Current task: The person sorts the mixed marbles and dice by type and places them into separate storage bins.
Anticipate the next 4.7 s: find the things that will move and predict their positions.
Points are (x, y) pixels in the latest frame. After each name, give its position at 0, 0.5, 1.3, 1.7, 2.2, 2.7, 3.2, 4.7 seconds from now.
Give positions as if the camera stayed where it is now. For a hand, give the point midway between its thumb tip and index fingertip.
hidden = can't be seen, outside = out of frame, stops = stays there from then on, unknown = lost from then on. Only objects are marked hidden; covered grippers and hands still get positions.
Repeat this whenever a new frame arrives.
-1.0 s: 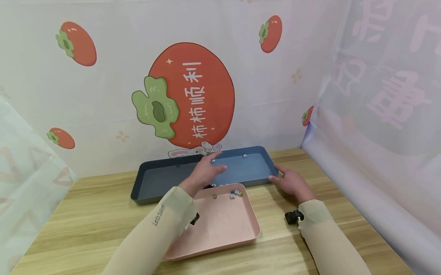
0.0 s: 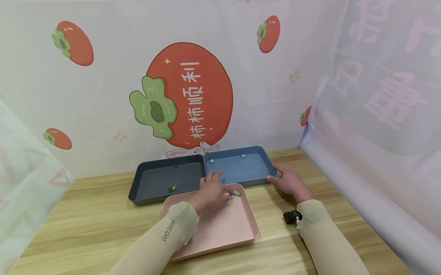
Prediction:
white die: (231, 197) (229, 199) (214, 167) (213, 163) (214, 162) (216, 180) hidden hidden
left hand: (231, 196) (229, 199) (215, 169) (214, 165) (214, 163) (216, 159) (227, 164) (224, 184)

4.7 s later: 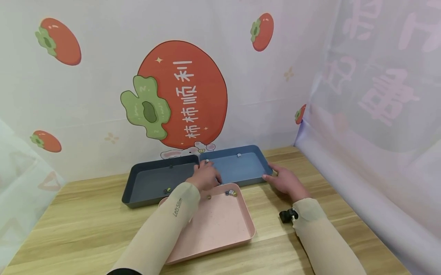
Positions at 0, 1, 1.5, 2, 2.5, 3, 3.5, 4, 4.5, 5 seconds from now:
yellow marble: (234, 194) (234, 194) (234, 194) (234, 194) hidden hidden hidden (237, 192) (218, 172) (176, 159)
left hand: (219, 185) (224, 183) (218, 186) (222, 182) (237, 194) (235, 198) (236, 197) (238, 199) (218, 175) (175, 163)

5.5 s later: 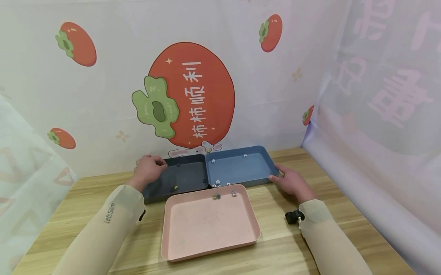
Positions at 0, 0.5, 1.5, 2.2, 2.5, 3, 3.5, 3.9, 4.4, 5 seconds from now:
yellow marble: (166, 165) (163, 166) (152, 170) stops
left hand: (164, 166) (165, 160) (219, 178) (235, 197) (233, 197) (231, 197) (230, 196) (228, 197) (229, 199) (229, 201)

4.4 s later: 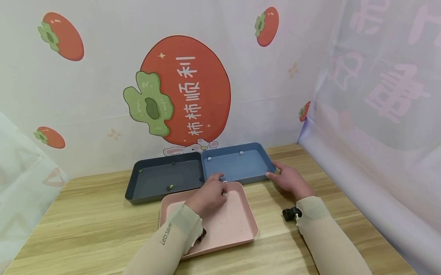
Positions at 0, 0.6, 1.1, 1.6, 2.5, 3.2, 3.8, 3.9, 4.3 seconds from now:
white die: (225, 195) (226, 195) (226, 195) (231, 190) (210, 156) (208, 161) hidden hidden hidden
left hand: (226, 198) (226, 199) (227, 199) (232, 194) (212, 157) (209, 154) (216, 160) (216, 161) (215, 184)

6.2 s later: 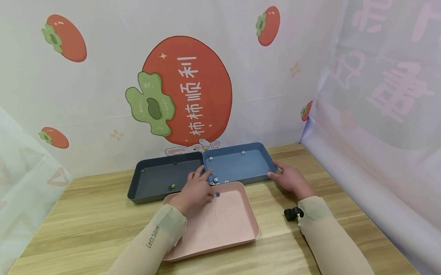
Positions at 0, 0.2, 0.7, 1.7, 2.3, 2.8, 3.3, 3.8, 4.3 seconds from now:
yellow marble: (213, 196) (213, 196) (208, 177) (169, 160) (156, 165) (144, 169) stops
left hand: (213, 199) (213, 201) (207, 181) (167, 161) (166, 156) (187, 161) (213, 183) (217, 194) (217, 197)

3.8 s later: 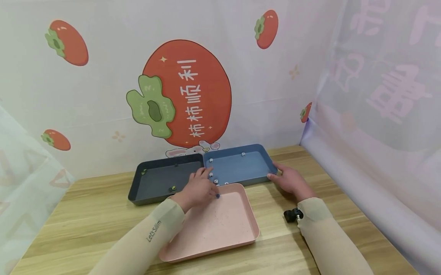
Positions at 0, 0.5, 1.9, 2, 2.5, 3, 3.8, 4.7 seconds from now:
blue marble: (217, 196) (217, 197) (176, 163) (174, 163) (169, 161) hidden hidden (163, 167)
left hand: (217, 196) (217, 198) (176, 164) (173, 163) (168, 162) (161, 159) (162, 166) (151, 194)

